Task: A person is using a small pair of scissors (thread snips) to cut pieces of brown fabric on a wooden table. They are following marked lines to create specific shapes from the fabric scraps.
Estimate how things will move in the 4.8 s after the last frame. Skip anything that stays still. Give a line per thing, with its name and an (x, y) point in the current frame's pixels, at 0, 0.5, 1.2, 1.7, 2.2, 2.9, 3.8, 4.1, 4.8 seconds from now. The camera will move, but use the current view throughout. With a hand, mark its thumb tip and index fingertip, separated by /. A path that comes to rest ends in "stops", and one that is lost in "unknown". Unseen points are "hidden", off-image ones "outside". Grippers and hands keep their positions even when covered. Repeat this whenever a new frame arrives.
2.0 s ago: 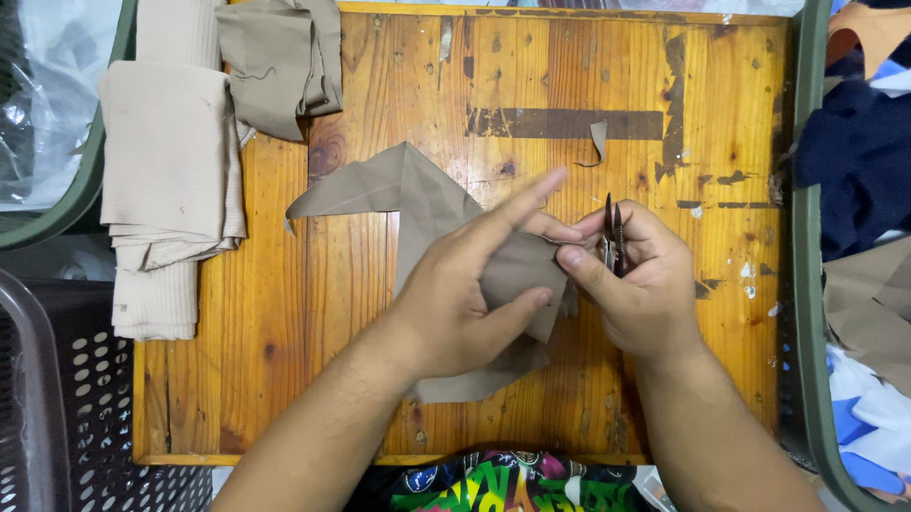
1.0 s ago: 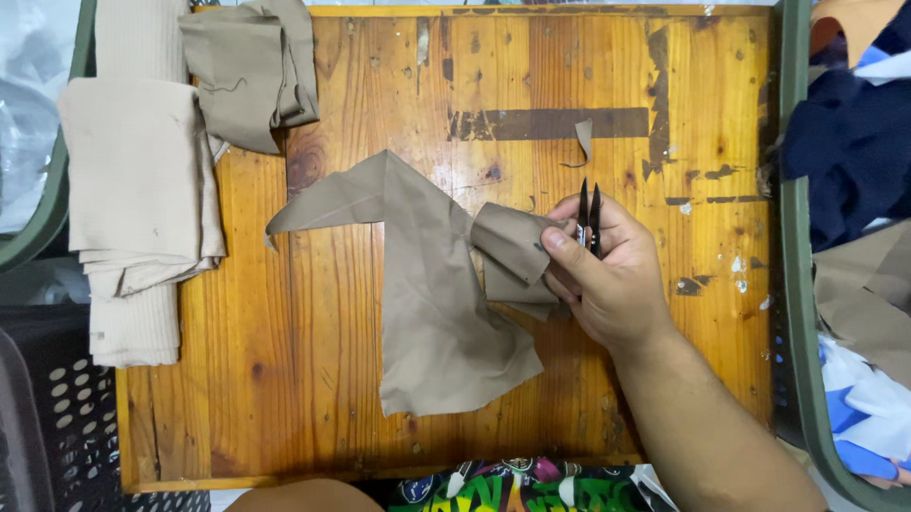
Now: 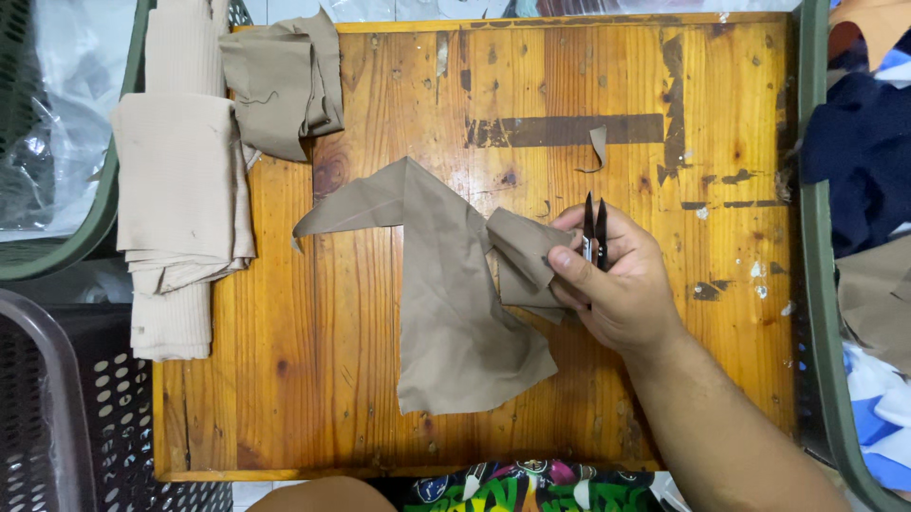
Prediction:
black thread snips: (594, 235) (585, 254) (561, 281) (568, 266) (616, 229) (581, 265) (574, 269) (546, 287) (515, 308)
brown fabric strip: (531, 256) (504, 269) (496, 306) (490, 287) (489, 301) (477, 305) (465, 282) (428, 252) (430, 259)
right hand: (554, 254)/(558, 231) (546, 268)/(547, 261) (503, 321)/(516, 253) (510, 315)/(527, 232) (573, 240)/(581, 192) (529, 286)/(538, 247) (523, 283)/(534, 243) (557, 262)/(515, 269) (519, 290)/(488, 312)

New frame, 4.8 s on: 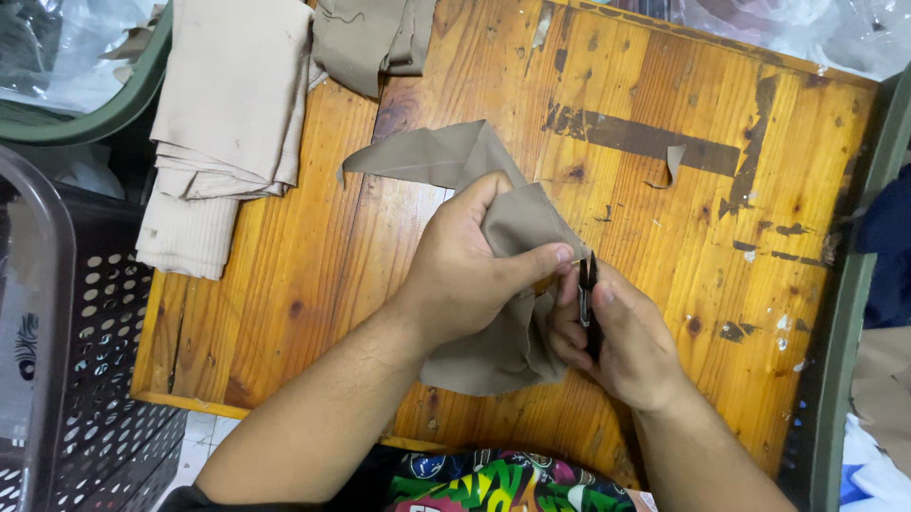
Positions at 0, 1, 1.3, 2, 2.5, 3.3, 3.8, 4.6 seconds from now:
left hand: (566, 247)/(524, 232) (563, 251)/(544, 215) (560, 250)/(540, 202) (562, 258)/(545, 200) (561, 258)/(548, 197) (561, 256)/(555, 195) stops
right hand: (603, 286)/(553, 300) (602, 293)/(557, 306) (598, 293)/(557, 309) (590, 292)/(562, 322) stops

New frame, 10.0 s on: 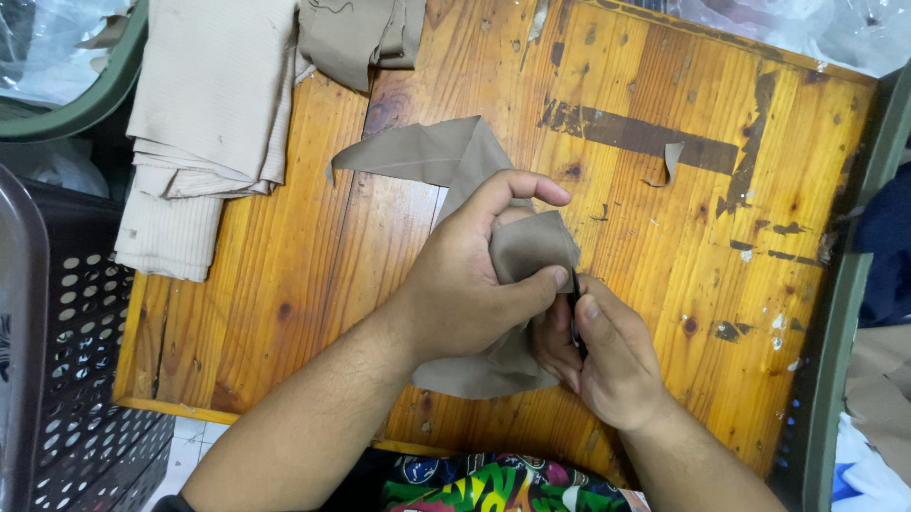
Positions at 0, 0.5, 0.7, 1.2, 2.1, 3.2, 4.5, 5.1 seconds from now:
brown fabric strip: (532, 246) (531, 247) (532, 247) (535, 246) (534, 248) (536, 253) (537, 262) (539, 266)
left hand: (557, 271)/(564, 203) (555, 272)/(565, 204) (555, 273)/(568, 207) (561, 271)/(565, 204) (561, 274)/(563, 209) (559, 283)/(566, 213) (558, 253)/(552, 267) (564, 260)/(552, 276)

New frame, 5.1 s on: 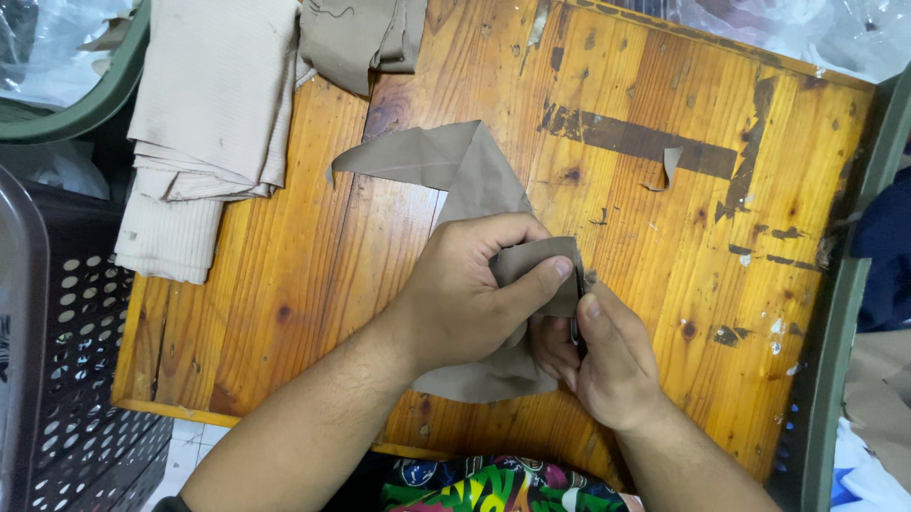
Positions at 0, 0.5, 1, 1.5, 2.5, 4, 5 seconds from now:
brown fabric strip: (538, 270) (537, 270) (537, 270) (540, 276) (541, 275) (545, 288) (547, 290)

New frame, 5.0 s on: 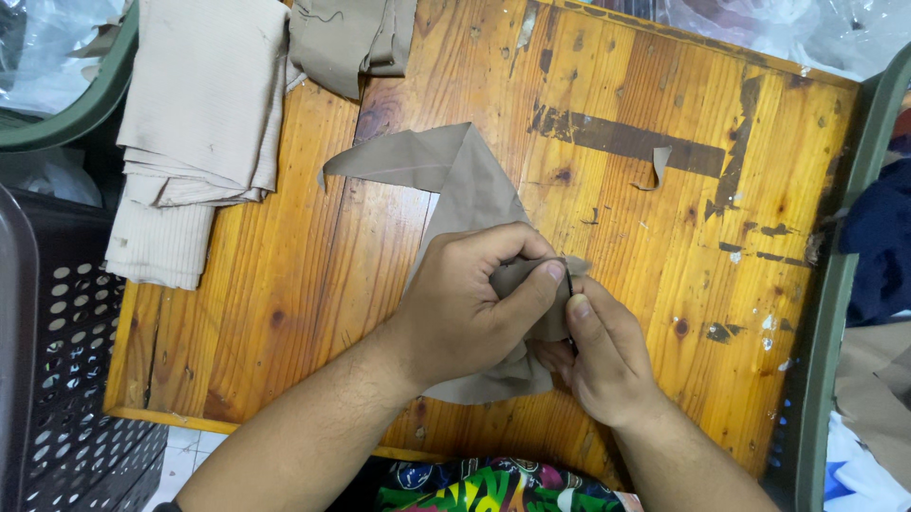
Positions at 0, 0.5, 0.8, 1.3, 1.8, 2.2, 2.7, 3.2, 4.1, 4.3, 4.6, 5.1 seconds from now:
black thread snips: (569, 302) (571, 300) (572, 302) (572, 302) (573, 301) (575, 302) (572, 301) (573, 303) (686, 254) (697, 260) (684, 263) (658, 283)
brown fabric strip: (535, 289) (536, 293) (537, 295) (537, 298) (538, 296) (540, 300) (539, 299) (540, 301) (543, 289) (522, 244) (512, 233) (506, 229)
left hand: (554, 262)/(550, 284) (554, 266)/(552, 288) (555, 270)/(555, 293) (558, 269)/(559, 292) (557, 270)/(559, 291) (560, 274)/(561, 297) (558, 275)/(558, 297) (559, 276)/(559, 299) (517, 291)/(531, 206) (450, 203)/(445, 125) (603, 327)/(561, 362) (539, 235)/(524, 210)
right hand: (578, 303)/(566, 341) (581, 304)/(562, 340) (584, 302)/(561, 339) (584, 302)/(559, 332) (581, 302)/(566, 336) (587, 302)/(562, 340) (585, 305)/(564, 340) (585, 303)/(562, 338) (642, 260)/(649, 225) (653, 267)/(658, 231) (636, 264)/(651, 244) (597, 293)/(630, 280)

